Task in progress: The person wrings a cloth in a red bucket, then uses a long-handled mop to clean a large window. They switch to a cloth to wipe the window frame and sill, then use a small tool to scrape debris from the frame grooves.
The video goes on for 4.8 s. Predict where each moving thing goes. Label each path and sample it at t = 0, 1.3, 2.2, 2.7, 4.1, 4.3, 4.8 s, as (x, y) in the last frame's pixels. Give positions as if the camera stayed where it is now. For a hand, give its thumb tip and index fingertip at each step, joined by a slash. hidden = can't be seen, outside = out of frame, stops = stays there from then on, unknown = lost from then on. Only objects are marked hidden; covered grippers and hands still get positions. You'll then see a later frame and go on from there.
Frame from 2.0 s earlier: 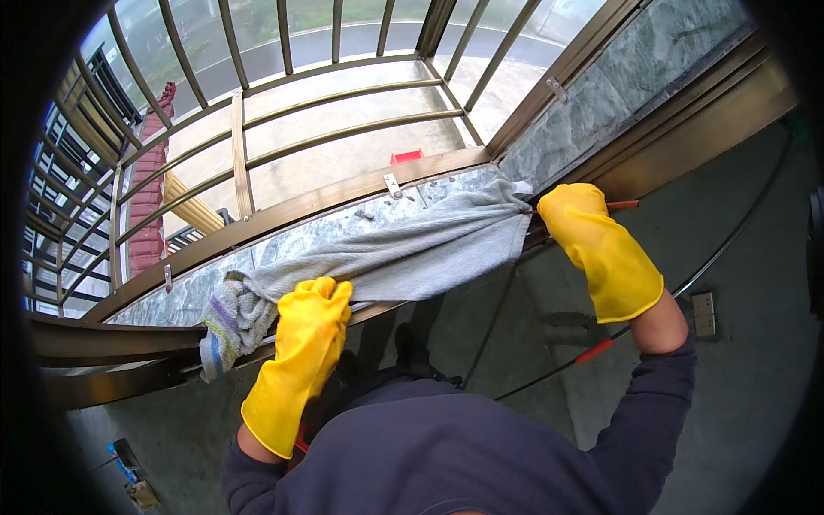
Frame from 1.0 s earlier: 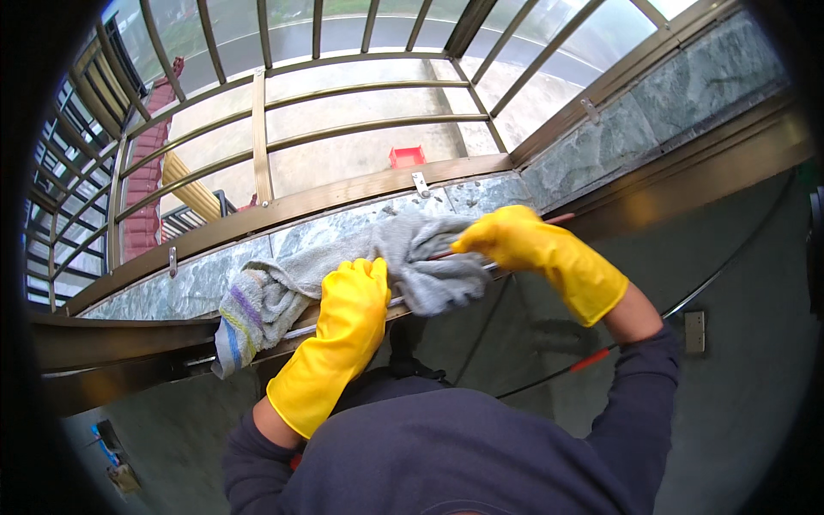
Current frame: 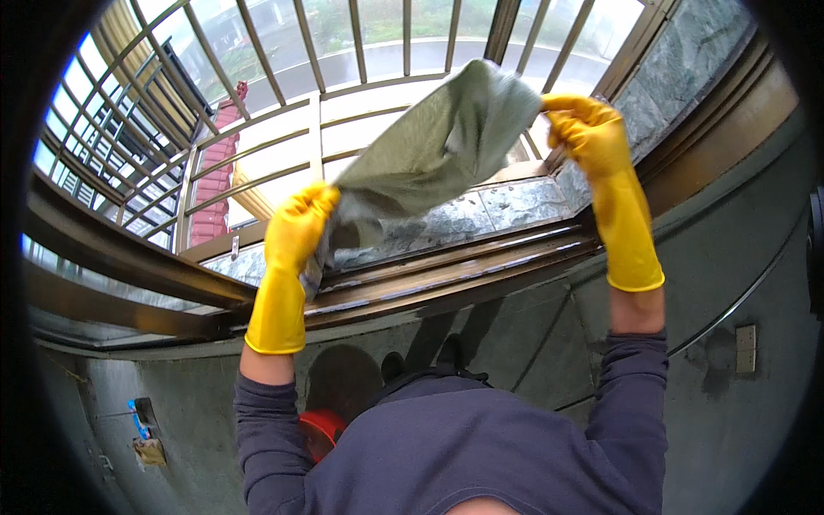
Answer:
gray towel with striped end: (418, 157) (421, 231) (452, 233) (434, 237) (423, 229) (435, 234) (418, 229)
thin reddish-brown stick: (579, 135) (500, 203) (647, 233) (636, 250) (606, 292) (632, 275) (583, 283)
left hand: (336, 197)/(337, 192) (370, 234)/(391, 216) (399, 293)/(422, 282) (400, 310)/(417, 293) (409, 319)/(424, 283) (413, 319)/(428, 283) (409, 313)/(426, 283)
right hand: (546, 111)/(539, 100) (503, 203)/(489, 187) (632, 236)/(626, 230) (627, 279)/(611, 261) (571, 280)/(572, 272) (609, 266)/(610, 261) (549, 291)/(546, 276)

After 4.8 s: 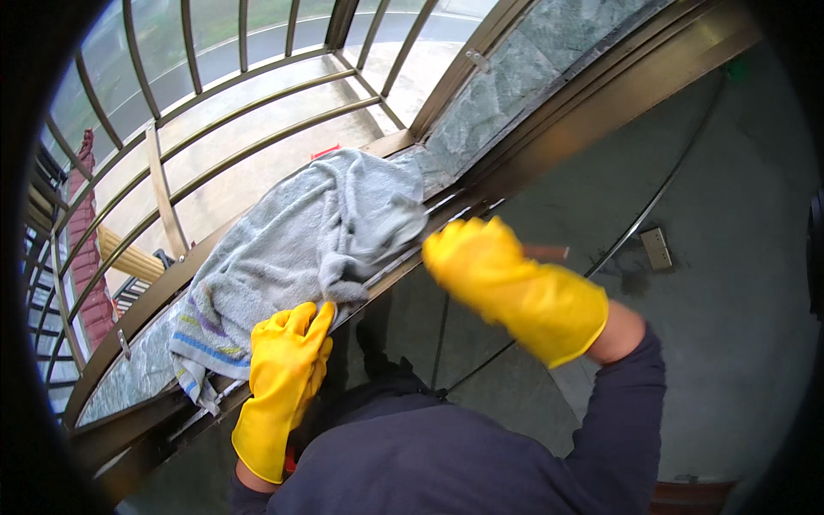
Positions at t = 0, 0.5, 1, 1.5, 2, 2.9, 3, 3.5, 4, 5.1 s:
gray towel with striped end: (296, 251) (287, 264) (270, 247) (268, 264) (268, 264) (266, 270) (264, 272) (256, 254) (254, 252) (292, 271)
thin reddish-brown stick: (489, 250) (460, 211) (377, 203) (494, 141) (513, 186) (411, 232) (403, 235) (343, 239) hidden (435, 247)
left hand: (324, 347)/(328, 310) (320, 354)/(303, 312) (232, 274)/(227, 258) (204, 328)/(204, 317) (201, 305)/(196, 281) (278, 354)/(272, 318) (279, 354)/(272, 314) (201, 272)/(199, 252) (152, 279)/(151, 253) (283, 370)/(262, 351)
right hand: (456, 268)/(447, 254) (432, 232)/(417, 234) (328, 205)/(314, 202) (490, 130)/(474, 115) (484, 178)/(480, 178) (385, 246)/(376, 248) (381, 250)/(372, 250) (296, 245)/(287, 246) (404, 157)/(403, 139) (414, 259)/(385, 267)

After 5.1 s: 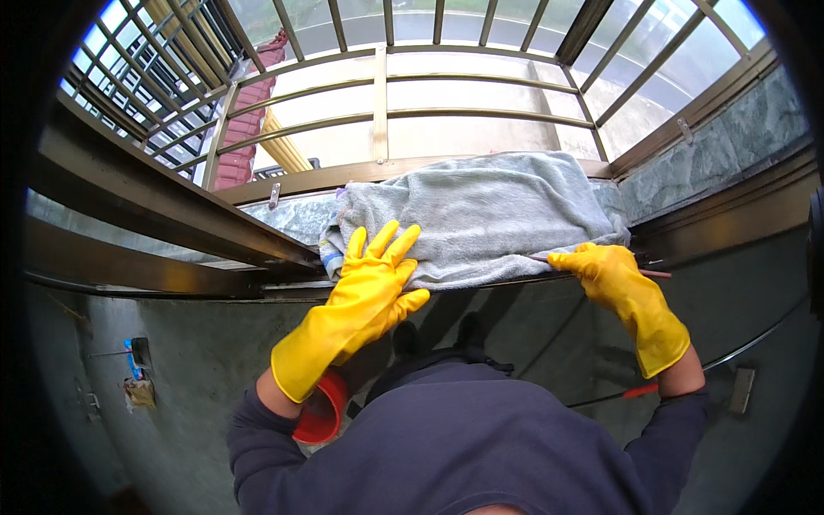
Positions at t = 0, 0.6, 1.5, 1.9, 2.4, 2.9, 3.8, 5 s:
gray towel with striped end: (476, 221) (427, 181) (442, 215) (432, 210) (422, 196) (426, 190) (434, 204) (444, 194)
thin reddish-brown stick: (596, 265) (589, 257) (577, 242) (549, 239) hidden hidden (500, 244) (491, 236)
left hand: (418, 294)/(408, 271) (354, 170)/(357, 165) (361, 252)/(366, 233) (376, 267)/(384, 249) (371, 190)/(375, 177) (364, 132)/(413, 116) (375, 264)/(375, 261) (364, 244)/(372, 233)
right hand: (575, 267)/(550, 261) (483, 195)/(472, 179) (550, 245)/(529, 239) (517, 245)/(493, 237) (460, 204)/(447, 199) (527, 201)/(531, 192) (460, 259)/(456, 249) (447, 258)/(443, 243)

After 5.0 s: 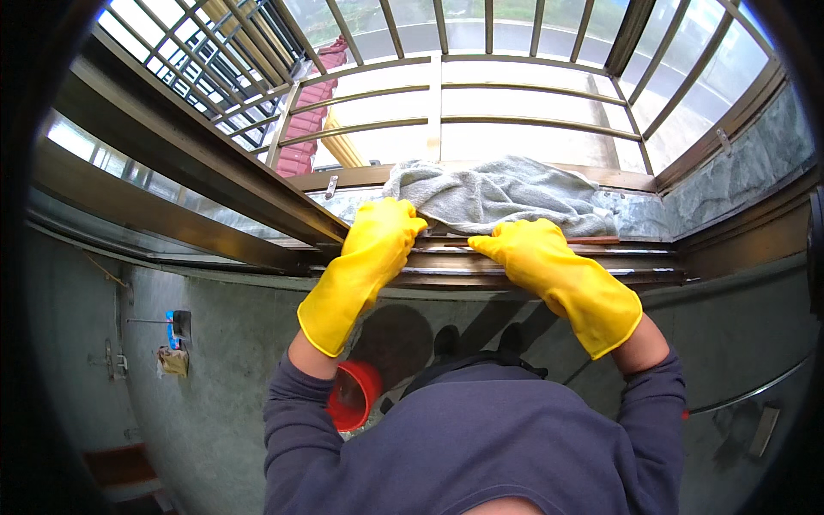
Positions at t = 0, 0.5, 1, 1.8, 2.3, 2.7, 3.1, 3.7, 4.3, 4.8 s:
gray towel with striped end: (489, 196) (488, 195) (491, 198) (493, 196) (506, 200) (557, 151) (546, 196) (541, 217) stops
thin reddish-brown stick: (532, 239) (513, 237) (530, 243) (556, 249) (629, 231) (691, 173) (704, 241) (714, 235) (711, 282) (721, 294)
left hand: (411, 237)/(419, 228) (430, 229)/(431, 220) (418, 240)/(426, 231) (417, 191)/(414, 186) (463, 222)/(470, 208) (465, 92)/(467, 85) (614, 224)/(609, 222) (585, 310)/(604, 301) (571, 307)/(597, 287) (559, 286)/(578, 272)
right hand: (487, 257)/(485, 243) (472, 241)/(460, 231) (503, 262)/(473, 242) (520, 237)/(500, 223) (607, 229)/(610, 219) (674, 162)/(675, 150) (709, 224)/(709, 213) (692, 272)/(678, 258) (687, 297)/(685, 295) (705, 306)/(699, 298)

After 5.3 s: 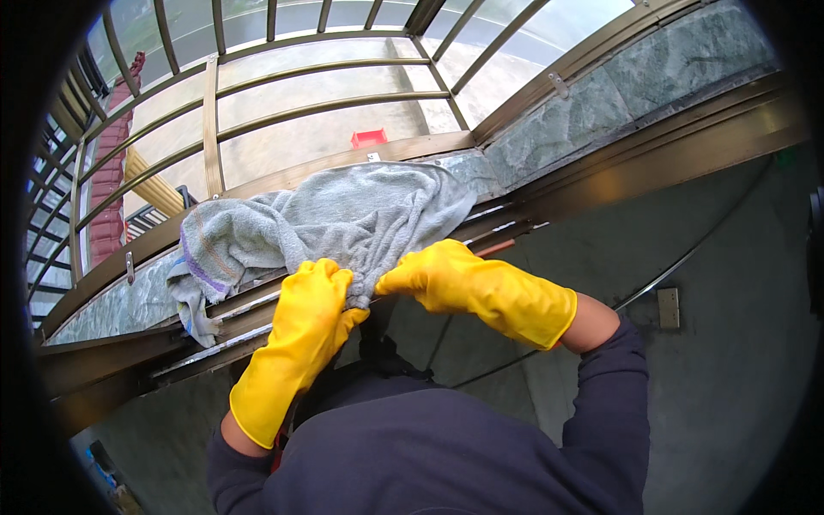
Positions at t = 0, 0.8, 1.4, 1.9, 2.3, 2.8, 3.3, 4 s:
gray towel with striped end: (328, 228) (326, 228) (332, 221) (348, 224) (337, 220) (318, 250) (300, 257) (288, 250)
thin reddish-brown stick: (438, 272) (519, 236) (585, 234) (576, 216) (541, 240) (528, 246) (466, 246) (383, 305)
left hand: (355, 313)/(352, 278) (382, 309)/(381, 293) (402, 304)/(403, 287) (346, 282)/(346, 267) (343, 263)/(337, 254) (299, 341)/(300, 323) (273, 331)/(293, 312) (290, 335)/(292, 307)
right hand: (409, 294)/(381, 288) (492, 255)/(473, 255) (556, 249)/(539, 235) (547, 238)/(537, 226) (515, 250)/(504, 240) (505, 253)/(494, 245) (450, 259)/(430, 253) (344, 329)/(318, 321)

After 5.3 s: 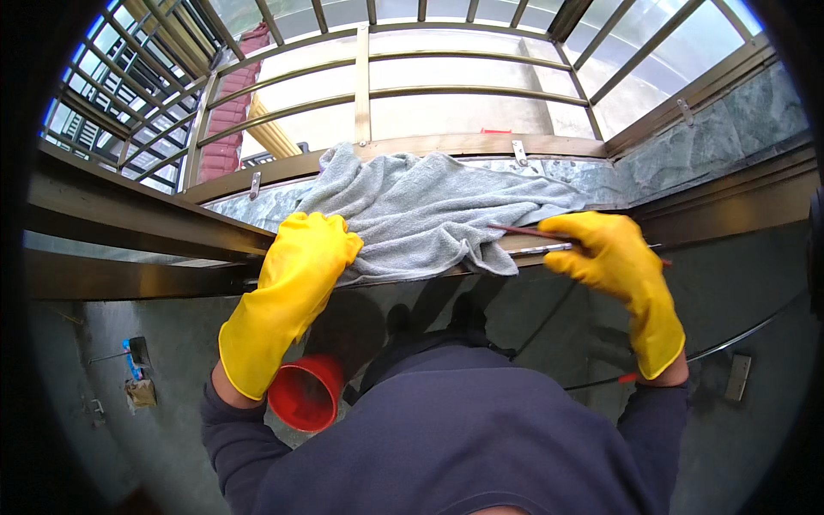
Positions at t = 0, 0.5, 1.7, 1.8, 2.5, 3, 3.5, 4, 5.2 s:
gray towel with striped end: (418, 216) (457, 217) (424, 208) (398, 204) (445, 211) (419, 211) (417, 214) (444, 195) (605, 190)
thin reddish-brown stick: (579, 242) (649, 261) (476, 269) (490, 229) (647, 239) (540, 253) (449, 277) (622, 282) (701, 279)
left hand: (341, 265)/(346, 254) (378, 271)/(387, 260) (350, 239)/(361, 219) (347, 167)/(354, 152) (370, 267)/(381, 237) (323, 272)/(364, 241) (326, 276)/(359, 232) (504, 250)/(542, 216) (642, 153)/(644, 161)
right hand: (551, 261)/(545, 230) (636, 255)/(631, 234) (425, 270)/(411, 255) (453, 209)/(442, 192) (614, 230)/(607, 222) (523, 259)/(500, 244) (391, 294)/(381, 274) (600, 320)/(573, 256) (693, 263)/(695, 247)

